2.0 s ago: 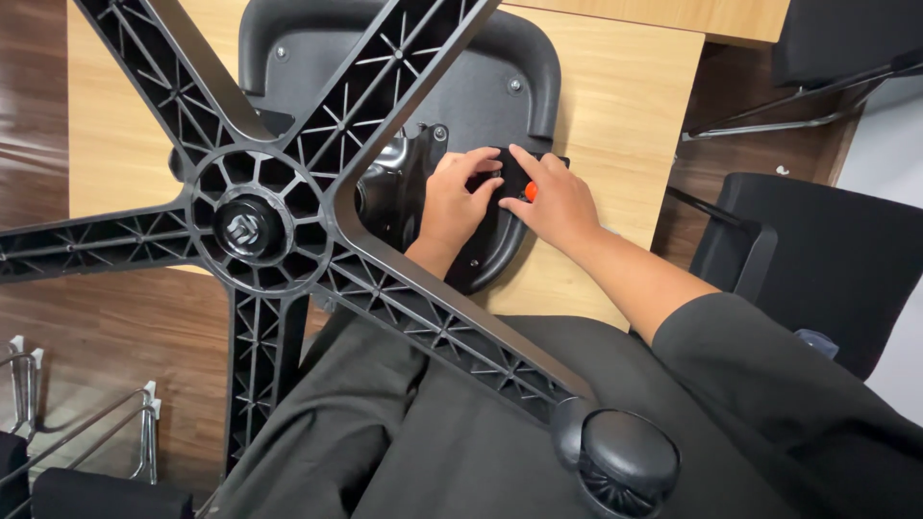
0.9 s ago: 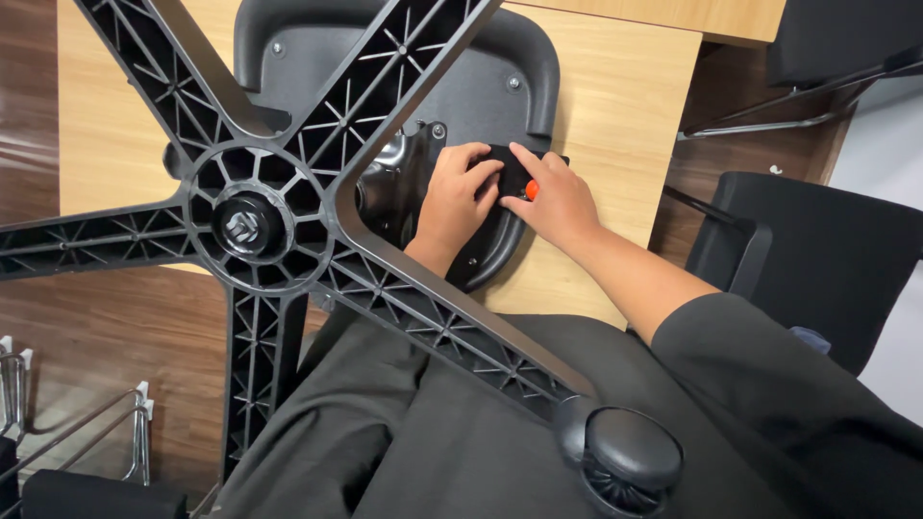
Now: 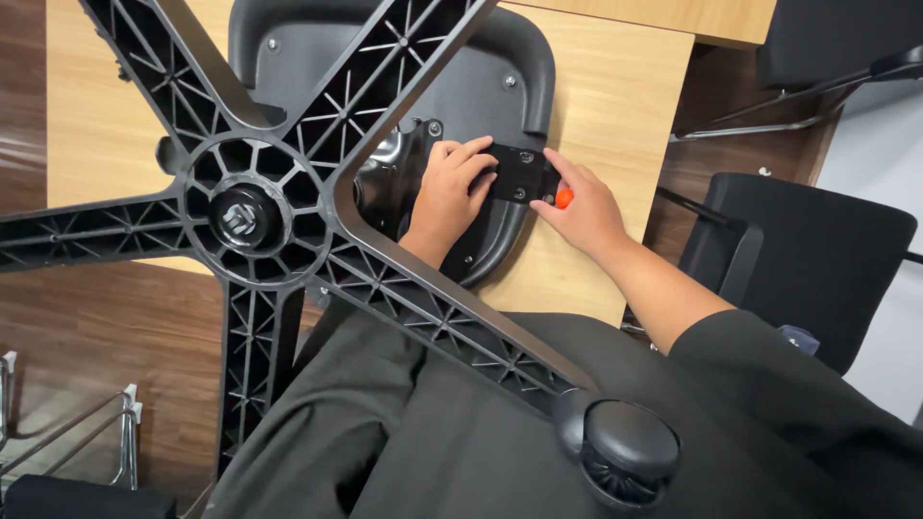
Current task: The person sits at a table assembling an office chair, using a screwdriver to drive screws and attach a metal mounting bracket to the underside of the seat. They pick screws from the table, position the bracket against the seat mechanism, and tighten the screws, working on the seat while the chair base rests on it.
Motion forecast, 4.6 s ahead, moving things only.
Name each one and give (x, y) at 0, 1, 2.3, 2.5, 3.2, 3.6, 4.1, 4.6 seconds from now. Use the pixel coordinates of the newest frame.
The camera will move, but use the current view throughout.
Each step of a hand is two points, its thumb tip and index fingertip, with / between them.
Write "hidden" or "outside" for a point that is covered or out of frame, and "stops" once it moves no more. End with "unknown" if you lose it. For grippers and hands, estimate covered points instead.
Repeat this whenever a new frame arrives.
orange and blue screwdriver: (564, 198) (597, 145) (545, 156) (523, 166) (491, 171) (487, 175) (495, 163) (490, 173)
right hand: (537, 207)/(550, 149) (585, 139)/(605, 109) (541, 156)/(561, 131) (526, 179)/(529, 142) (499, 187)/(499, 144) (487, 190)/(486, 148) (491, 172)/(506, 132) (491, 187)/(500, 147)

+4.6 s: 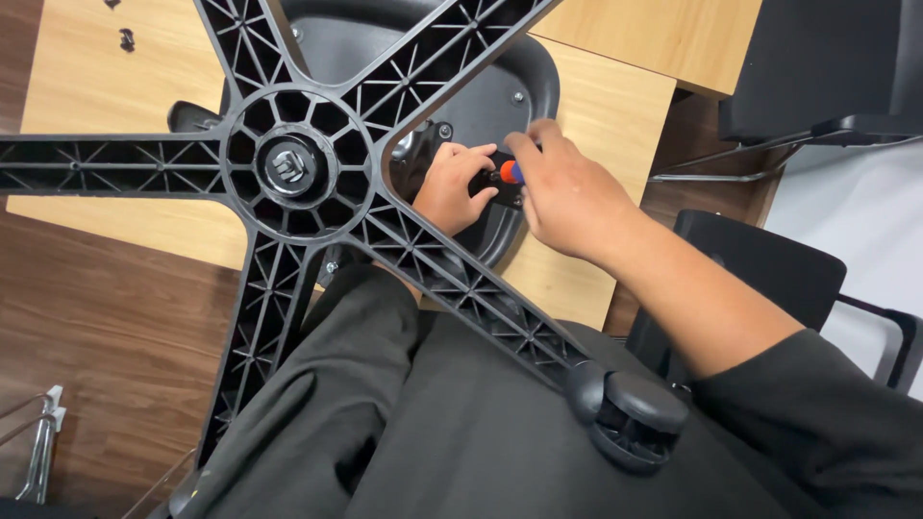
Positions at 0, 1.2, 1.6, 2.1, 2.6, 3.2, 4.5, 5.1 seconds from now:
right hand: (511, 185)/(525, 149) (510, 167)/(545, 144) (509, 179)/(540, 144) (510, 168)/(538, 135) (514, 172)/(548, 142) (516, 168)/(547, 144) (501, 180)/(535, 154) (508, 185)/(530, 149)

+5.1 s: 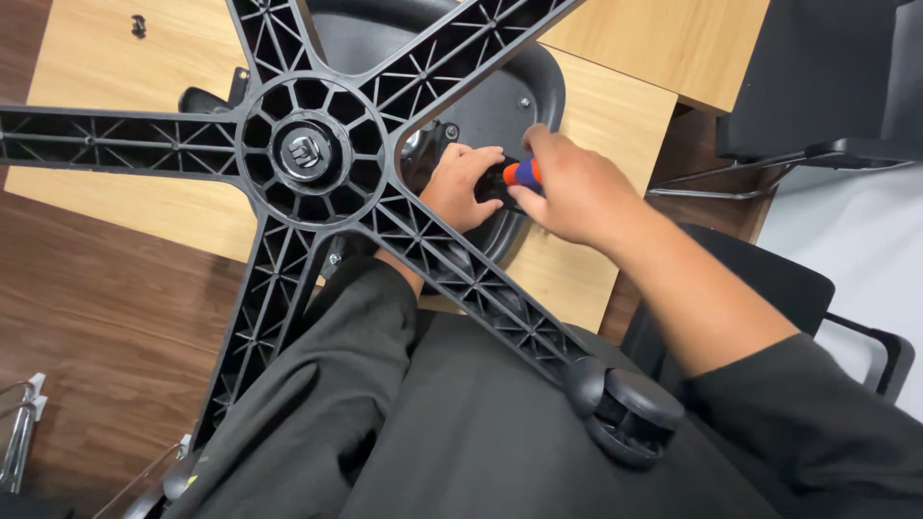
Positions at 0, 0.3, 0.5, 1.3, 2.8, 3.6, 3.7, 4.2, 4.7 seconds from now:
orange and blue screwdriver: (524, 173) (519, 170) (535, 160) (597, 159) (559, 168) (613, 167) (614, 168) (608, 166) (602, 162)
left hand: (494, 204)/(500, 158) (496, 204)/(501, 143) (497, 203)/(500, 143) (504, 204)/(506, 147) (453, 124)/(443, 94) (524, 157)/(531, 133) (526, 167)/(536, 140) (530, 175)/(545, 139) (534, 171)/(535, 147)
right hand: (515, 184)/(539, 150) (505, 182)/(532, 152) (524, 169)/(558, 145) (591, 157)/(620, 152) (551, 171)/(580, 159) (611, 160)/(635, 164) (612, 161)/(635, 165) (603, 162)/(628, 161) (596, 161)/(622, 156)

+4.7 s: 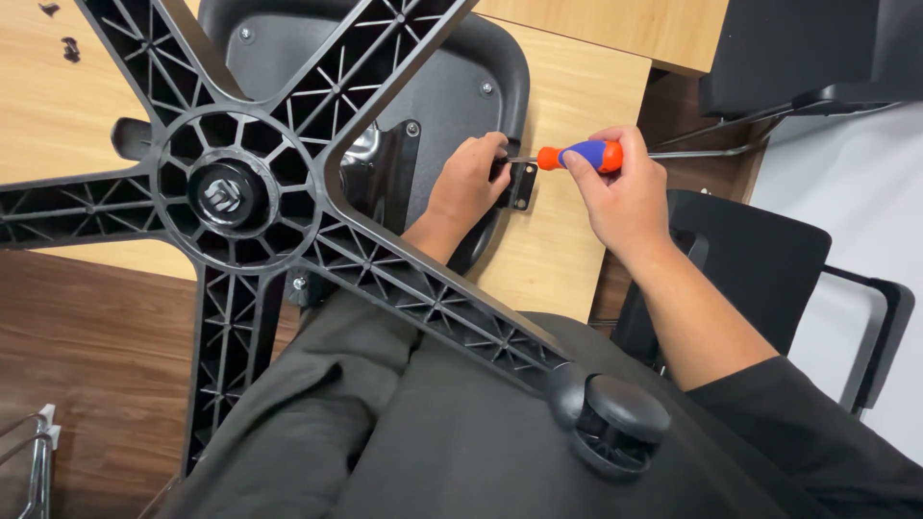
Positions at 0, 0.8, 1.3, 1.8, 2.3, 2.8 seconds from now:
orange and blue screwdriver: (573, 156) (548, 160) (554, 159) (546, 156) (538, 148) (526, 151)
right hand: (566, 156)/(594, 146) (541, 169)/(557, 144) (551, 161)/(578, 147) (543, 170)/(558, 131) (526, 153)/(550, 132) (525, 164)/(536, 131)

